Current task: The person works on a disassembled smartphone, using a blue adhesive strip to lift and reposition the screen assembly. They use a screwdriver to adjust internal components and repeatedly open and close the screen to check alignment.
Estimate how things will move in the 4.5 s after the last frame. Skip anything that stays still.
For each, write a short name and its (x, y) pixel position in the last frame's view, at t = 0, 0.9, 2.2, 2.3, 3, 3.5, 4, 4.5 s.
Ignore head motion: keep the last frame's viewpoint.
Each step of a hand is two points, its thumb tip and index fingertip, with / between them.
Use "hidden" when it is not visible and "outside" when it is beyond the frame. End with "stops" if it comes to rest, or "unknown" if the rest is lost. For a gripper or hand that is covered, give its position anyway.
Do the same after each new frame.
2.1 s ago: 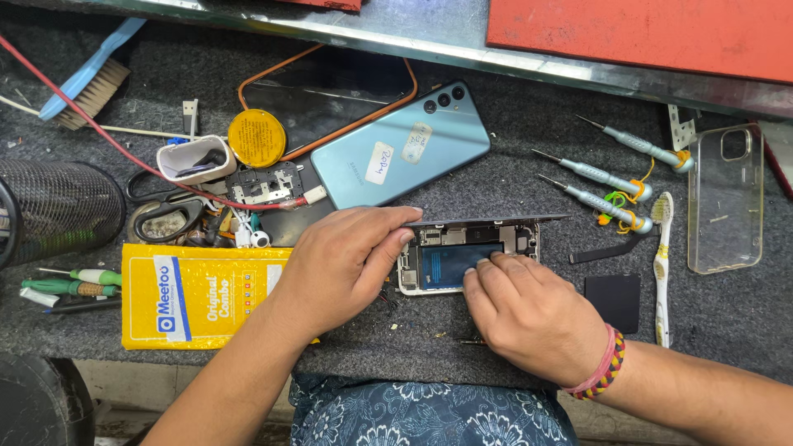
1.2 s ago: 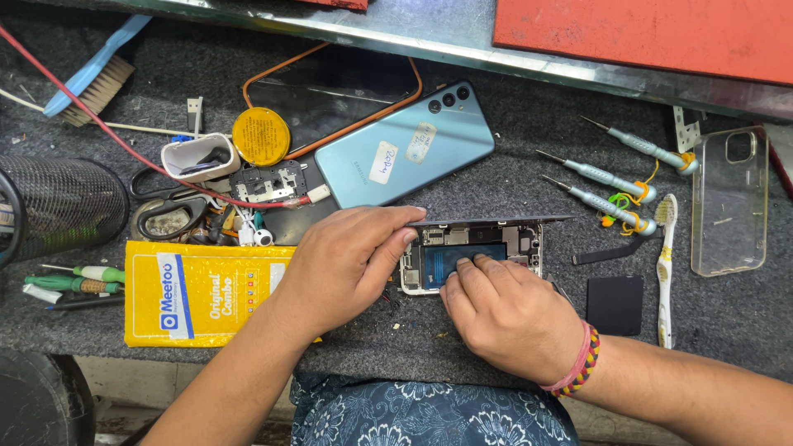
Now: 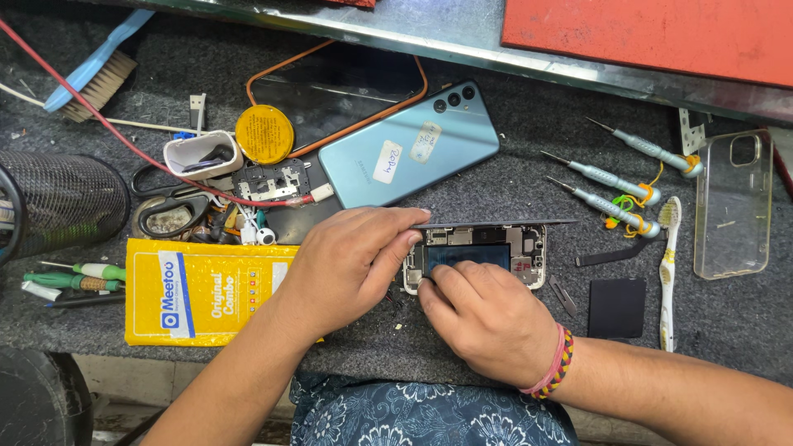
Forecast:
blue plastic film: (466, 255) (462, 253) (474, 265) (475, 266) (490, 270) (498, 269) (508, 267) (530, 262)
left hand: (412, 239)/(420, 216) (412, 240)/(420, 218) (413, 243)/(420, 222) (412, 241)/(420, 221) (412, 247)/(422, 224) (416, 254)/(425, 232) stops
right hand: (438, 313)/(424, 281) (441, 301)/(434, 281) (480, 295)/(500, 272) (483, 297)/(503, 276) (501, 300)/(519, 277) (515, 295)/(532, 281) (536, 285)/(553, 268) (566, 272)/(578, 259)

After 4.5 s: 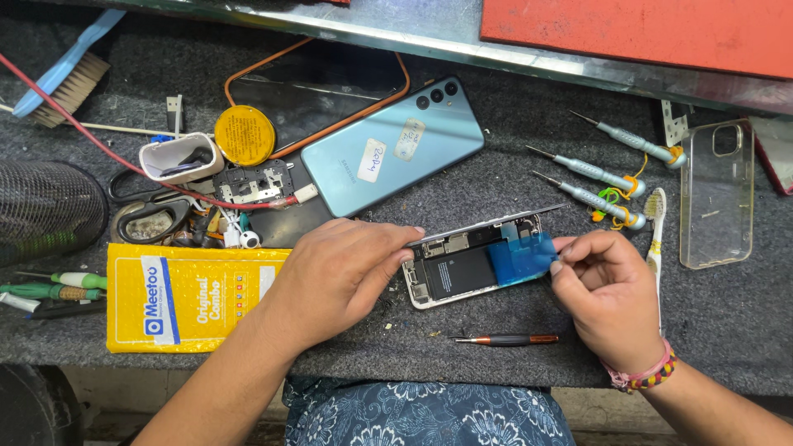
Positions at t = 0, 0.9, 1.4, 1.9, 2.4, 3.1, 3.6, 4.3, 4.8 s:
blue plastic film: (522, 258) (539, 255) (543, 254) (550, 252) (589, 251) (534, 342) (537, 349) (534, 343) (531, 344)
right hand: (558, 267)/(570, 254) (579, 260)/(593, 249) (584, 262)/(600, 250) (598, 260)/(611, 249) (637, 267)/(641, 253) (548, 374)/(567, 368) (542, 403)/(556, 407) (538, 389)/(542, 394) (543, 394)/(543, 388)

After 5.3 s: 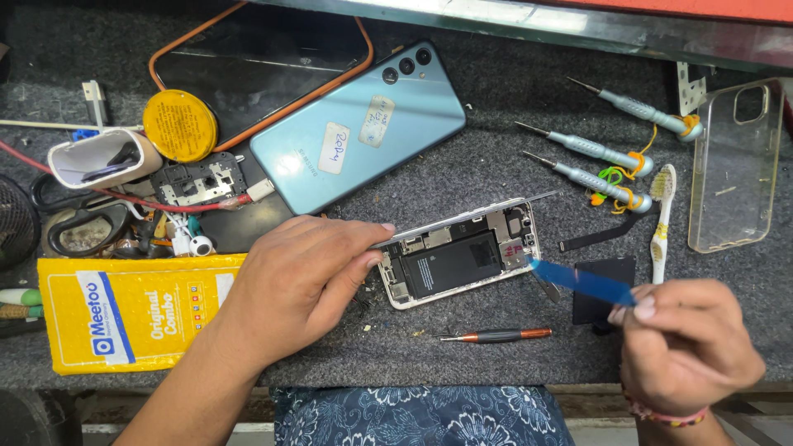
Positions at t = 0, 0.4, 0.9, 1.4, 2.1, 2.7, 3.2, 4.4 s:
blue plastic film: (582, 281) (641, 245) (622, 241) stops
right hand: (636, 311)/(644, 307) (687, 266)/(694, 265) (649, 246)/(655, 238) (636, 247)/(640, 244) (636, 248)/(641, 247) (634, 247)/(637, 246) (631, 247)/(634, 246) (625, 248)/(629, 245)

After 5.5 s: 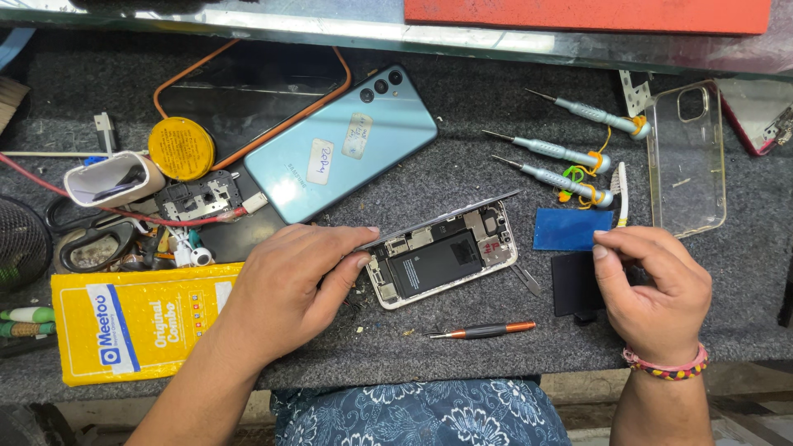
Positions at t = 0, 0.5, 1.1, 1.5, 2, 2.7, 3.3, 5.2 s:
left hand: (364, 262)/(371, 235) (367, 267)/(374, 241) (376, 312)/(381, 281) (377, 313)/(387, 277) (379, 313)/(387, 277) (375, 309)/(385, 268) stops
right hand: (601, 244)/(606, 241) (601, 243)/(604, 240) (591, 247)/(596, 240) (504, 304)/(496, 235) (486, 289)/(452, 210) (483, 286)/(450, 212) stops

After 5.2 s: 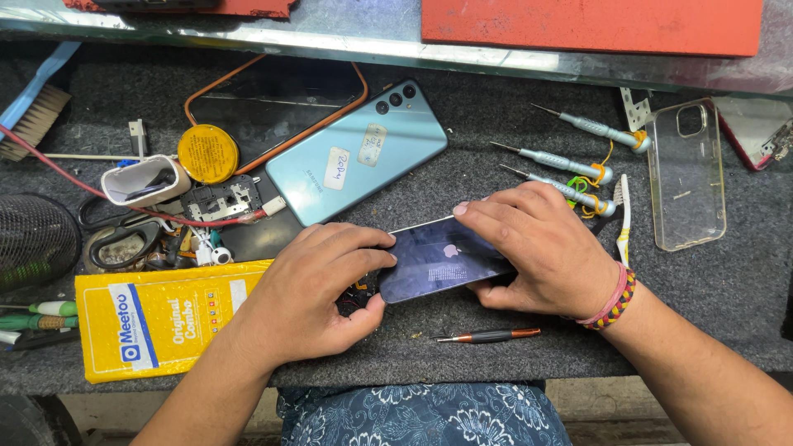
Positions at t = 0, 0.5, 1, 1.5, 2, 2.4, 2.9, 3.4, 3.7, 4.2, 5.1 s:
left hand: (379, 304)/(387, 266) (381, 304)/(388, 265) (380, 307)/(387, 269) (379, 306)/(388, 272) (378, 303)/(388, 275) (380, 302)/(391, 260) (379, 301)/(395, 273) (384, 308)/(388, 291) (384, 307)/(388, 290) (381, 302)/(389, 282) (372, 279)/(386, 249)
right hand: (484, 287)/(458, 210) (510, 299)/(525, 194) (527, 272)/(519, 241) (523, 280)/(520, 264) (527, 276)/(527, 263) (527, 267)/(530, 256) (529, 275)/(529, 265) (528, 274)/(530, 263) (529, 276)/(530, 265) (533, 266)/(540, 256) (532, 233)/(547, 215)

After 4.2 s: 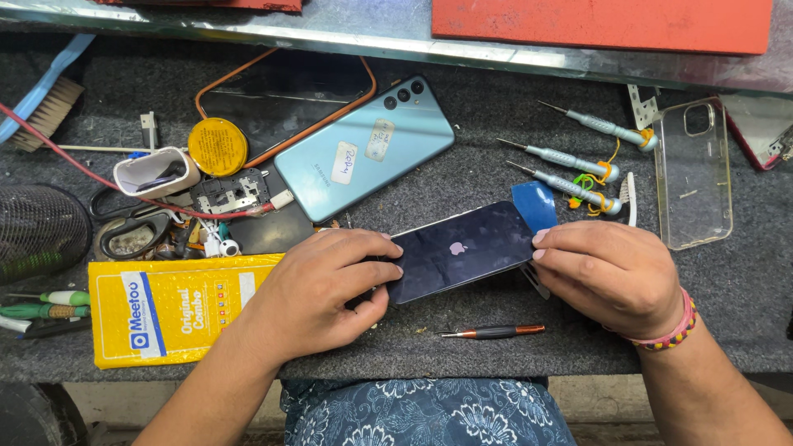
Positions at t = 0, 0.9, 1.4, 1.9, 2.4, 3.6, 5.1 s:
light blue precision screwdriver: (570, 188) (570, 188) (570, 188) (570, 188) (570, 188) (607, 299) (525, 318)
light blue precision screwdriver: (602, 125) (602, 125) (602, 125) (602, 125) (602, 125) (602, 125) (620, 112)
left hand: (384, 298)/(393, 278) (376, 275)/(390, 245) (376, 266)/(388, 237) (376, 262)/(388, 233) (376, 260)/(388, 230) stops
right hand: (536, 263)/(542, 253) (535, 231)/(550, 212) (537, 226)/(545, 200) (570, 218)/(577, 201) (543, 285)/(547, 268) (609, 315)/(611, 288) (650, 137)/(648, 116)

